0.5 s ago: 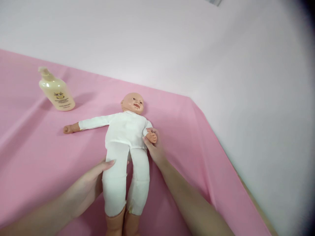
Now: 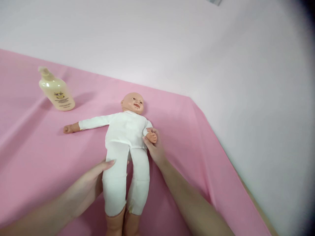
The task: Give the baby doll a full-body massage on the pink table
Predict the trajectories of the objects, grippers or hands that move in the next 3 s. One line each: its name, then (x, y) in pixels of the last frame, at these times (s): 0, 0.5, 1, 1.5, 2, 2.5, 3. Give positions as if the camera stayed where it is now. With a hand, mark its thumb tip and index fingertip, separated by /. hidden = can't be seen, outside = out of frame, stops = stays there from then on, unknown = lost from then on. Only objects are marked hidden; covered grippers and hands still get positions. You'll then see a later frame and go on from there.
left hand: (118, 161)/(126, 157) (118, 160)/(126, 157) (119, 159)/(127, 156) outside/(136, 221) (115, 172)/(111, 208) outside (107, 159)/(113, 180)
right hand: (144, 137)/(148, 132) (144, 137)/(147, 132) (144, 136)/(147, 131) (146, 136)/(149, 131) (142, 143)/(140, 133) (153, 132)/(156, 124) (147, 136)/(150, 124)

